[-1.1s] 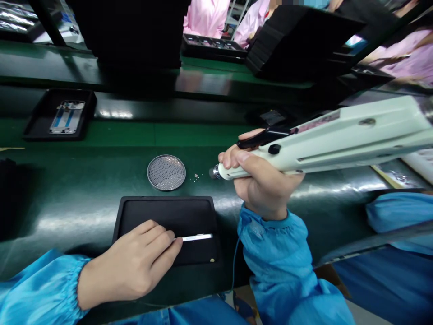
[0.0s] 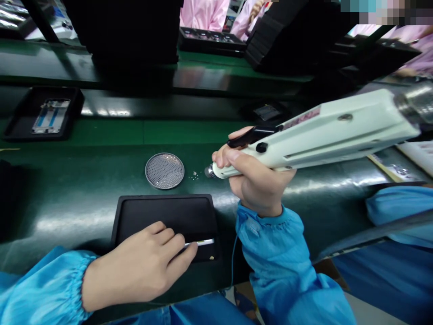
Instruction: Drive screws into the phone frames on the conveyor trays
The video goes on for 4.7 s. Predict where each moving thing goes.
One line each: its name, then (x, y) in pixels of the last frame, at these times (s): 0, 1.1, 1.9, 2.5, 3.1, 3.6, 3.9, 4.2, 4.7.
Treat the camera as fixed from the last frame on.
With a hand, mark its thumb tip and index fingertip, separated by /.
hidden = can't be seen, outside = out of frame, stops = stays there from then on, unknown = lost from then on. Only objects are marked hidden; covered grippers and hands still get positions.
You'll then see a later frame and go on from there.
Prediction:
white electric screwdriver: (308, 140) (295, 140) (283, 142) (281, 142) (278, 143) (279, 143) (276, 145) (272, 143) (281, 137)
phone frame with blue strips: (181, 245) (181, 246) (181, 248) (181, 251) (180, 247) (181, 248) (178, 237) (175, 229) (168, 232)
left hand: (177, 256)/(195, 243) (177, 257)/(189, 246) (175, 256)/(195, 243) (178, 260)/(191, 248) (173, 258)/(184, 248) (174, 258)/(185, 249) (167, 247)/(183, 235) (165, 222)/(180, 215) (149, 202)/(162, 197)
right hand: (226, 150)/(235, 137) (222, 152)/(230, 140) (218, 154)/(226, 140) (218, 155)/(225, 141) (218, 154)/(226, 141) (218, 154)/(226, 141) (216, 153)/(223, 142) (218, 153)/(223, 136) (229, 139)/(238, 129)

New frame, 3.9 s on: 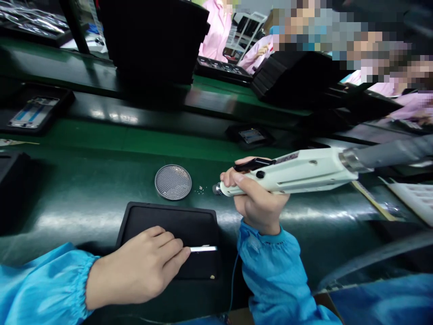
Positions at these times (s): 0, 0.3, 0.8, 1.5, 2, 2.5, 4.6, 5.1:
white electric screwdriver: (290, 174) (286, 172) (293, 167) (334, 154) (306, 154) (250, 153) (263, 157) (201, 165)
black tray: (168, 240) (168, 240) (168, 243) (161, 145) (148, 132) (138, 128) stops
phone frame with blue strips: (184, 249) (179, 240) (171, 243) (163, 133) (145, 125) (134, 122) stops
black tray: (250, 136) (250, 136) (250, 136) (250, 136) (250, 136) (250, 136) hidden (170, 251)
phone frame with blue strips: (251, 135) (251, 135) (251, 135) (251, 135) (251, 135) (251, 135) hidden (161, 259)
left hand: (175, 257)/(190, 248) (172, 232)/(186, 227) (156, 210)/(168, 207) (148, 132)/(147, 131) (142, 129)/(138, 124) (166, 147)/(166, 142) unknown
right hand: (233, 173)/(240, 164) (235, 173)/(241, 159) (245, 162)/(253, 154) (291, 146)/(298, 144) (271, 147)/(277, 147) (229, 161)/(229, 157) (234, 161)/(237, 146) (174, 169)/(180, 162)

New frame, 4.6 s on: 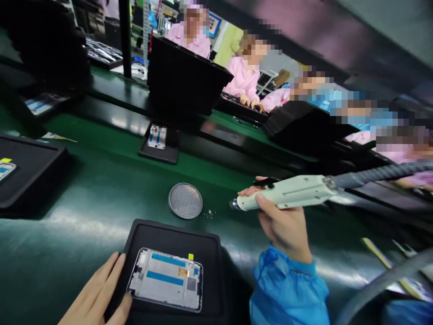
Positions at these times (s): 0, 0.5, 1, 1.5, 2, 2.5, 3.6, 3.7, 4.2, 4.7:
white electric screwdriver: (284, 194) (224, 189) (213, 189) (211, 192) (231, 194) (276, 230) (210, 228) (209, 230) (210, 233) (317, 208)
phone frame with blue strips: hidden (166, 272) (170, 268) (167, 267) (165, 268) (167, 256) (166, 259) (166, 259) (166, 260) (176, 281)
right hand: (256, 192)/(258, 179) (196, 187)/(203, 182) (187, 190)/(191, 184) (186, 191)/(189, 186) (201, 193)/(205, 182) (258, 221)/(261, 201) (183, 228)/(184, 216) (183, 229)/(183, 219) (182, 232)/(183, 222) (269, 193)/(278, 186)

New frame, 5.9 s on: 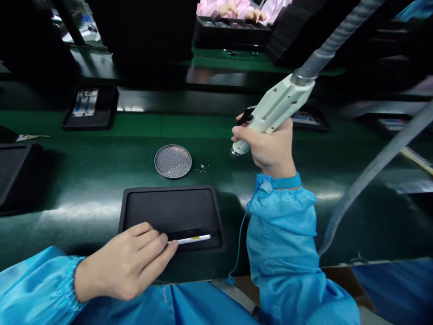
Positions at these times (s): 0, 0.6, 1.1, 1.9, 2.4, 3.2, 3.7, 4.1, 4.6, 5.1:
white electric screwdriver: (273, 110) (266, 117) (262, 119) (261, 117) (263, 117) (259, 117) (258, 118) (255, 122) (256, 122) (269, 116)
black tray: (172, 219) (172, 219) (172, 219) (172, 219) (172, 219) (172, 219) (172, 219) (172, 219) (169, 227) (165, 118)
phone frame with blue strips: (177, 242) (179, 245) (179, 245) (179, 243) (178, 242) (179, 241) (178, 238) (176, 231) (167, 222) (157, 113)
left hand: (159, 258)/(177, 245) (167, 255)/(187, 242) (175, 253)/(195, 239) (175, 252)/(193, 240) (171, 254)/(187, 242) (173, 248)/(195, 239) (165, 250)/(181, 240) (168, 235)/(180, 228) (158, 193)/(165, 193) (149, 117)/(145, 115)
right hand: (233, 131)/(241, 121) (229, 132)/(237, 122) (227, 133)/(236, 123) (226, 133)/(234, 125) (226, 133)/(234, 124) (224, 134)/(230, 126) (225, 134)/(231, 126) (223, 134)/(230, 127) (228, 129)/(233, 125) (250, 123)/(253, 118)

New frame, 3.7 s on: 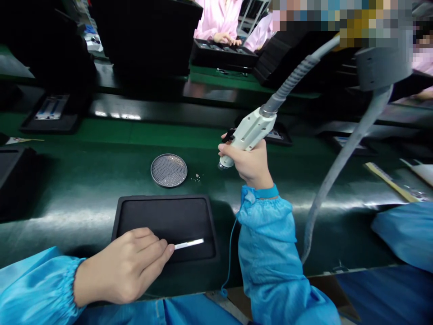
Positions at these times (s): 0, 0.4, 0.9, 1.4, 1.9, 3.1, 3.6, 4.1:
white electric screwdriver: (248, 135) (245, 139) (246, 138) (257, 133) (248, 134) (251, 136) (280, 132) (254, 132)
black tray: (165, 230) (165, 230) (162, 236) (162, 128) (151, 123) (139, 121) stops
phone frame with blue strips: (172, 247) (170, 240) (160, 231) (156, 123) (147, 117) (135, 118) stops
black tray: (275, 135) (275, 135) (275, 135) (275, 135) (275, 135) (258, 110) (194, 152) (160, 236)
phone frame with blue strips: (274, 134) (274, 134) (274, 134) (274, 134) (274, 134) (257, 114) (197, 150) (158, 243)
left hand: (160, 260)/(175, 250) (162, 244)/(175, 237) (153, 201)/(159, 201) (148, 127)/(144, 125) (141, 123)/(135, 117) (223, 133)/(221, 127) (133, 187)/(144, 171) (130, 264)/(128, 252)
right hand: (218, 147)/(224, 140) (217, 147)/(223, 141) (221, 143)/(226, 139) (240, 138)/(243, 134) (231, 140)/(233, 134) (241, 148)/(243, 139) (264, 138)/(264, 133) (229, 141)/(229, 136)

